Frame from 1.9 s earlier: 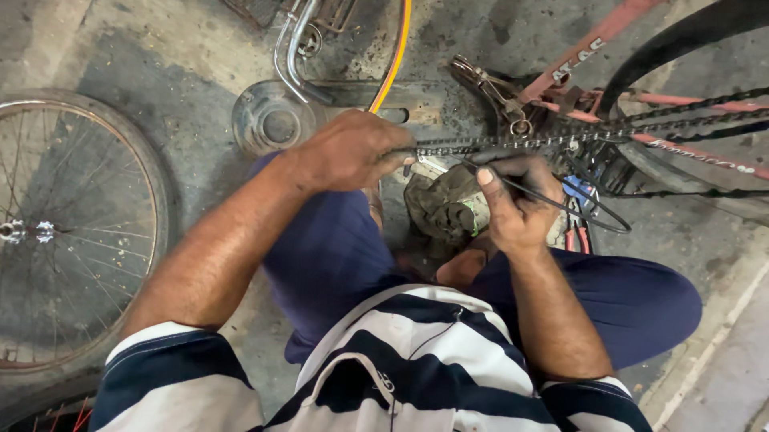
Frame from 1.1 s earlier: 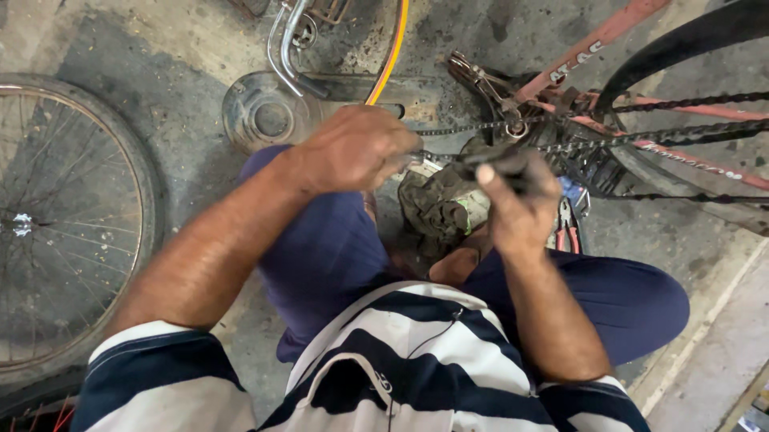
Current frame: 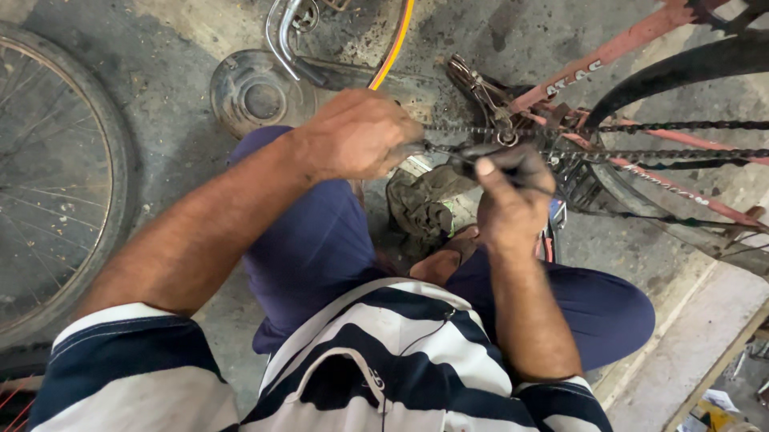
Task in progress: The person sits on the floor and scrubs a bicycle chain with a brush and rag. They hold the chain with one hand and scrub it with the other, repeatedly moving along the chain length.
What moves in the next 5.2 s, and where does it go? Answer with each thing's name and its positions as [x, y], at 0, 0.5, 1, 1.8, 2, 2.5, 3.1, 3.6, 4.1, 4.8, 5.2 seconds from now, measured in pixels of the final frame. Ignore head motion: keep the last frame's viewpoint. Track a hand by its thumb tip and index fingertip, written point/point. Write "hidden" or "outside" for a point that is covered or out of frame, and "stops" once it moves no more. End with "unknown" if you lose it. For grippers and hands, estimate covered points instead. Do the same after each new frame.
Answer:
bicycle chain: [559, 154] [548, 150] [547, 150] [546, 174] [547, 169] [639, 183] [583, 183] [581, 174] [565, 180] [550, 183] [555, 177]
looped black wire cleaning tool: [519, 175] [535, 224] [541, 248] [513, 240] [506, 230] [531, 215] [587, 242] [520, 232] [477, 236] [465, 233] [503, 233]
left hand: [400, 157]/[416, 134] [399, 157]/[393, 141] [399, 161]/[396, 139] [393, 177]/[396, 159] [394, 180]/[400, 163] [428, 193]/[446, 164] [445, 183]/[449, 174] [444, 181]/[453, 166] [425, 183]/[428, 172] [410, 183]/[411, 173] [409, 175]/[403, 169]
right hand: [485, 164]/[492, 166] [476, 183]/[486, 187] [477, 208]/[487, 211] [453, 201]/[461, 201] [459, 187]/[466, 190] [479, 193]/[482, 198] [530, 216]/[538, 220] [478, 200]/[484, 202] [456, 198]/[462, 193] [444, 194]/[447, 189] [462, 198]/[469, 198]

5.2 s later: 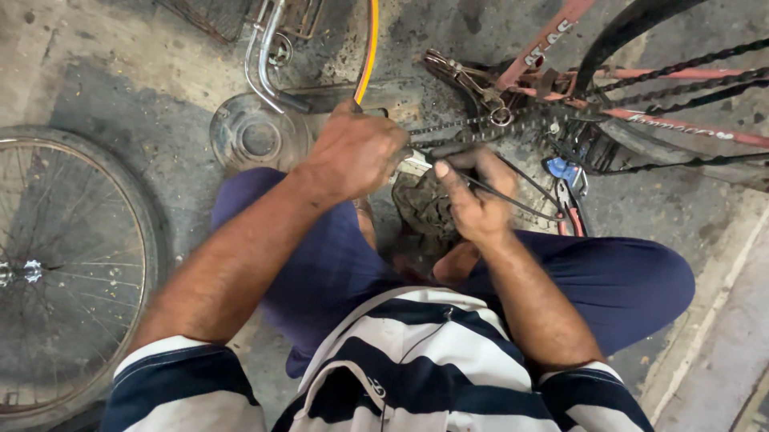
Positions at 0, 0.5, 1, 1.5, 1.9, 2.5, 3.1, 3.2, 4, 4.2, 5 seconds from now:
bicycle chain: [541, 125] [541, 127] [546, 125] [553, 125] [561, 126] [549, 132] [544, 115] [547, 114] [568, 118] [570, 117] [544, 104]
looped black wire cleaning tool: [499, 192] [503, 191] [508, 168] [531, 183] [549, 173] [539, 184] [511, 209] [501, 214] [503, 209] [488, 219] [524, 168]
left hand: [396, 155]/[389, 151] [397, 161]/[401, 154] [406, 163]/[405, 153] [410, 164]/[412, 155] [419, 157]/[421, 150] [408, 155]/[406, 145] [415, 150]/[413, 139] [424, 147]/[421, 132] [432, 150]/[422, 139] [432, 149]/[424, 137] [420, 144]/[416, 125]
right hand: [450, 166]/[459, 165] [448, 164]/[459, 165] [465, 162]/[480, 164] [471, 160]/[481, 163] [481, 161]/[493, 160] [477, 171]/[486, 172] [459, 177]/[466, 178] [459, 175]/[469, 173] [459, 172]/[470, 169] [453, 179]/[463, 179] [493, 143]/[499, 144]

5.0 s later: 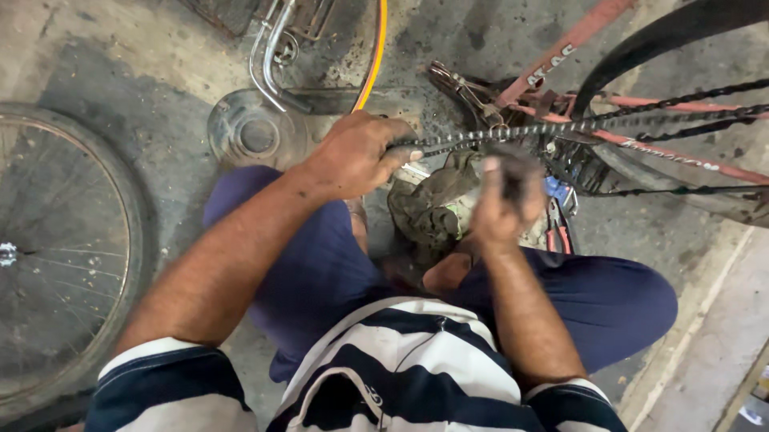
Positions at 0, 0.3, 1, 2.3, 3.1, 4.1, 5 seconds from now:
bicycle chain: [541, 128] [525, 137] [526, 141] [534, 141] [533, 143] [542, 141] [550, 157]
looped black wire cleaning tool: [517, 190] [533, 220] [493, 232] [500, 240] [501, 242] [505, 238] [544, 242]
left hand: [416, 157]/[413, 138] [410, 159]/[412, 138] [416, 160]/[412, 144] [415, 159]/[410, 138] [416, 163]/[409, 143] [414, 158]/[409, 147] [413, 175]/[412, 155]
right hand: [489, 162]/[494, 164] [485, 185]/[496, 185] [449, 187]/[459, 188] [453, 191]/[463, 192] [451, 191]/[462, 191] [454, 187]/[465, 190] [471, 196]/[484, 200]

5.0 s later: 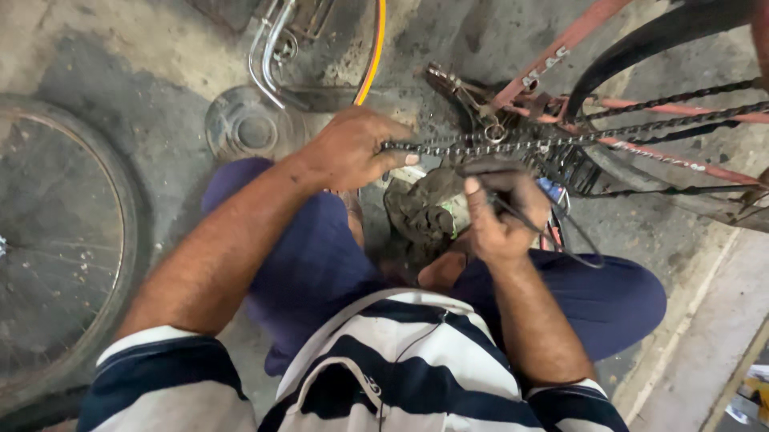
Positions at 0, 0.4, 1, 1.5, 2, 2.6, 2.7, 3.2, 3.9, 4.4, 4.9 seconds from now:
bicycle chain: [541, 144] [531, 139] [535, 141] [529, 141] [527, 138] [532, 137] [530, 135] [525, 131] [534, 133] [531, 134] [526, 139]
looped black wire cleaning tool: [535, 222] [496, 196] [516, 203] [503, 214] [534, 217] [461, 193] [501, 200] [517, 215] [485, 191] [481, 224] [442, 224]
left hand: [411, 161]/[409, 143] [402, 165]/[406, 144] [395, 164]/[400, 150] [396, 164]/[393, 157] [395, 157]/[391, 156] [396, 163]/[395, 157] [395, 160]/[391, 154] [388, 154]/[385, 148] [402, 160]/[393, 152] [401, 160]/[392, 156] [396, 166]/[393, 160]
right hand: [466, 180]/[478, 184] [451, 165]/[462, 167] [458, 168]/[468, 172] [444, 174]/[453, 177] [475, 173]/[485, 176] [434, 170]/[441, 169] [442, 165]/[448, 166] [450, 179]/[460, 180] [449, 176]/[459, 175] [436, 182]/[442, 180] [416, 191]/[415, 181]

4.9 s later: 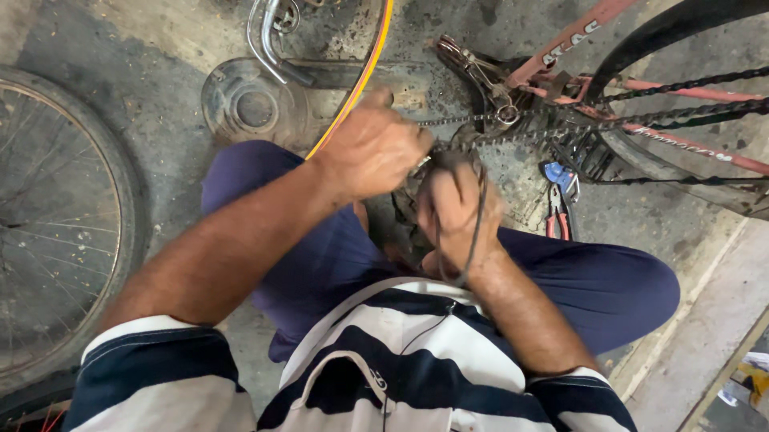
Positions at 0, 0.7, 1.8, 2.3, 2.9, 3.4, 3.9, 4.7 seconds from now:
bicycle chain: [553, 133] [548, 135] [555, 127] [555, 128] [555, 129] [579, 130] [584, 135] [576, 135]
looped black wire cleaning tool: [459, 223] [484, 219] [527, 192] [539, 189] [512, 195] [514, 177] [557, 178] [570, 204]
left hand: [410, 158]/[408, 152] [410, 157]/[404, 153] [409, 149]/[404, 146] [410, 147]/[403, 146] [427, 156]/[427, 139] [442, 158]/[446, 135] [440, 166]/[448, 149] [433, 161]/[442, 140]
right hand: [432, 186]/[432, 177] [440, 173]/[447, 171] [463, 156]/[472, 162] [483, 164]/[494, 166] [476, 168]/[486, 170] [496, 158]/[494, 146] [503, 160]/[515, 163] [500, 161]/[510, 170]

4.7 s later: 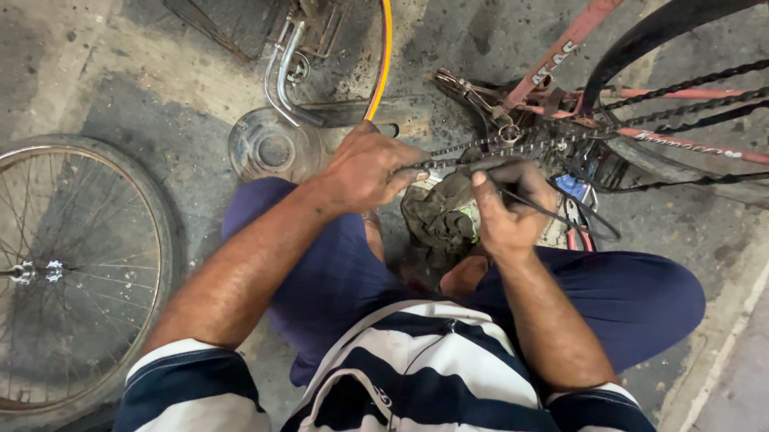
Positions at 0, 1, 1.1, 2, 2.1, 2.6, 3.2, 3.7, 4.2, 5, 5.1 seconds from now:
bicycle chain: [547, 144] [607, 126] [618, 142] [767, 300] [765, 287] [628, 204] [563, 178] [560, 182] stops
looped black wire cleaning tool: [547, 209] [516, 186] [542, 194] [635, 317] [630, 309] [615, 254] [581, 233] [570, 247] [537, 244] [504, 261] [499, 256]
left hand: [417, 180]/[424, 161] [424, 186]/[432, 168] [437, 189]/[446, 169] [609, 337]/[606, 295] [601, 328]/[598, 292] [511, 251]/[504, 215] [461, 237]/[462, 219] [465, 245]/[466, 224] [464, 250]/[469, 229] stops
right hand: [476, 175]/[487, 182] [461, 169]/[470, 173] [498, 177]/[505, 175] [569, 330]/[574, 315] [565, 319]/[574, 308] [583, 237]/[591, 226] [526, 221]/[529, 226] [509, 233]/[513, 234] [501, 240]/[504, 240] [482, 256]/[487, 250] [485, 250]/[489, 245]

